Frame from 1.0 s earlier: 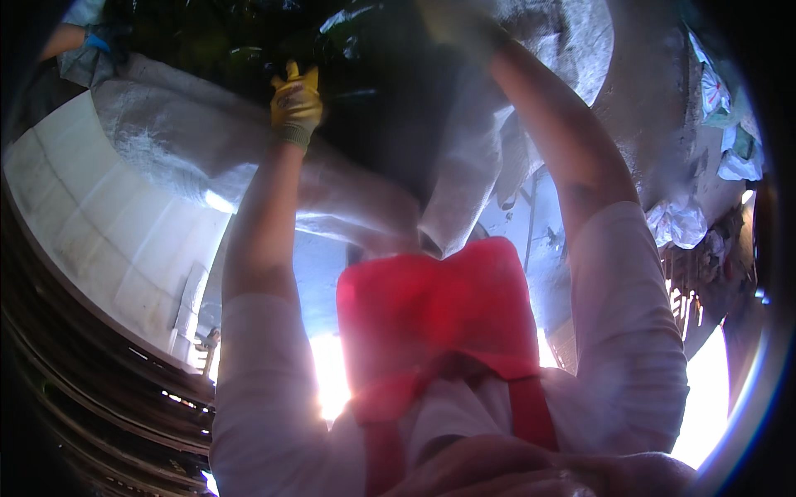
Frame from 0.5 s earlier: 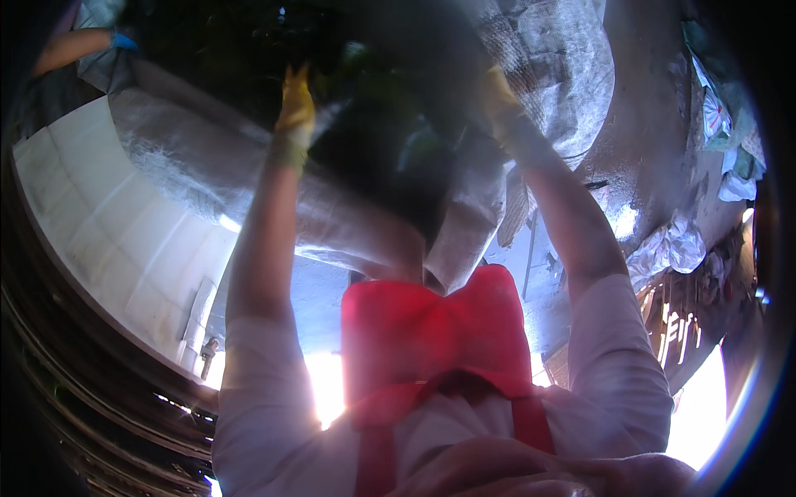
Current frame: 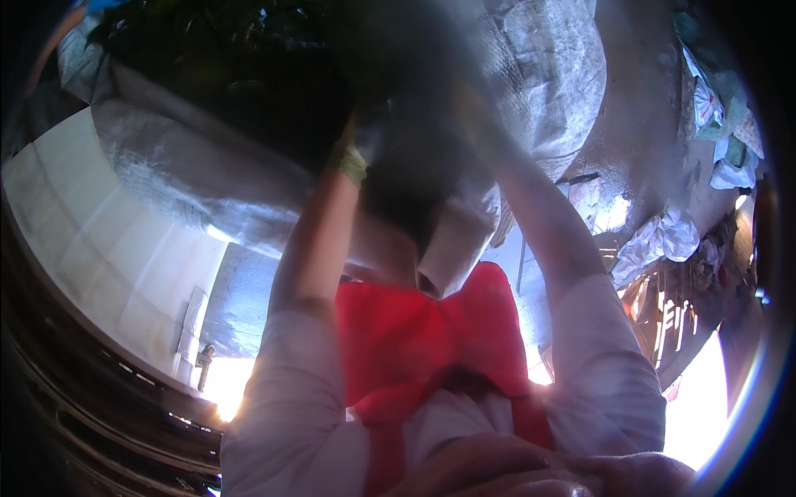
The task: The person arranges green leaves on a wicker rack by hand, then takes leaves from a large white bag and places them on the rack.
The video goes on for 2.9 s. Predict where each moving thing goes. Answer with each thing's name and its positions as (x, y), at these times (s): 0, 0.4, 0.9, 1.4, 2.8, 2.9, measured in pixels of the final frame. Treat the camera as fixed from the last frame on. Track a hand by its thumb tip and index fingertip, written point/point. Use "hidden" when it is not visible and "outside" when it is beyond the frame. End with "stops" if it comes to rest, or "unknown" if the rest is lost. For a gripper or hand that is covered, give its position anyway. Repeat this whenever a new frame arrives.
bunch of green leaves: (413, 106) (422, 131) hidden (70, 438) (113, 485) (114, 482)
left hand: (359, 100)/(381, 97) (397, 193)/(434, 151) unknown
right hand: (439, 76)/(426, 62) (476, 122)/(451, 91) unknown

